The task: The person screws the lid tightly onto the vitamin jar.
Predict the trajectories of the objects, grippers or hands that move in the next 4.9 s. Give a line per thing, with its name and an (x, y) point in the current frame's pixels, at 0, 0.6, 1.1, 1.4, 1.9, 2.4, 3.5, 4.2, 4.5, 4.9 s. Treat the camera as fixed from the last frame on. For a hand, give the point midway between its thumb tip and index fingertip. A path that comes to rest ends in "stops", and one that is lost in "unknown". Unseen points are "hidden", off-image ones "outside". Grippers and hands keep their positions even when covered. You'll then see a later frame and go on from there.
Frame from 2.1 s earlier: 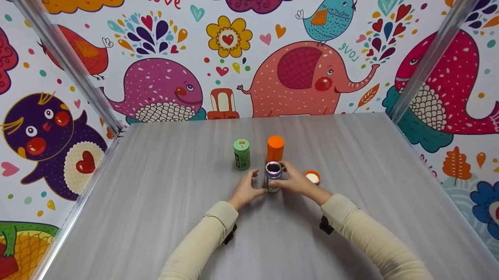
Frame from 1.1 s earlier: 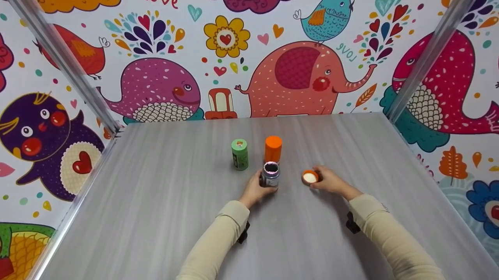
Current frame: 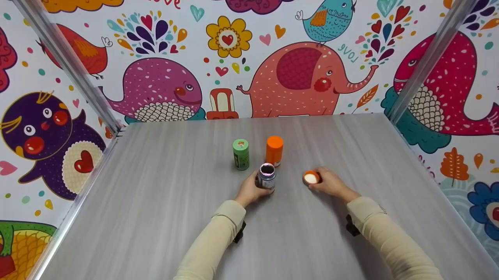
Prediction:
gray lid with orange interior: (311, 178) (296, 168) (284, 168) (283, 169) (280, 167) (271, 164) (266, 169) stops
right hand: (311, 182) (296, 174) (283, 174) (282, 174) (278, 171) (267, 170) (262, 176) (261, 174) (262, 172) (267, 172)

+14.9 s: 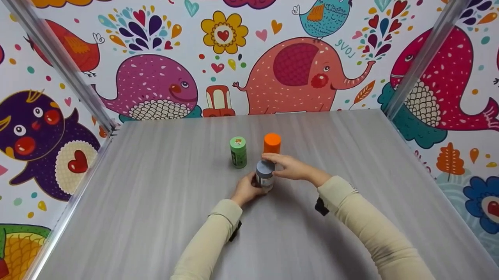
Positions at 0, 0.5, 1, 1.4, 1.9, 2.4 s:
silver vitamin jar: (264, 180) (264, 180) (264, 180) (265, 180) (269, 178) (295, 162)
gray lid with orange interior: (265, 166) (265, 166) (265, 167) (266, 167) (272, 164) (297, 149)
right hand: (267, 169) (267, 170) (264, 170) (264, 171) (271, 168) (294, 153)

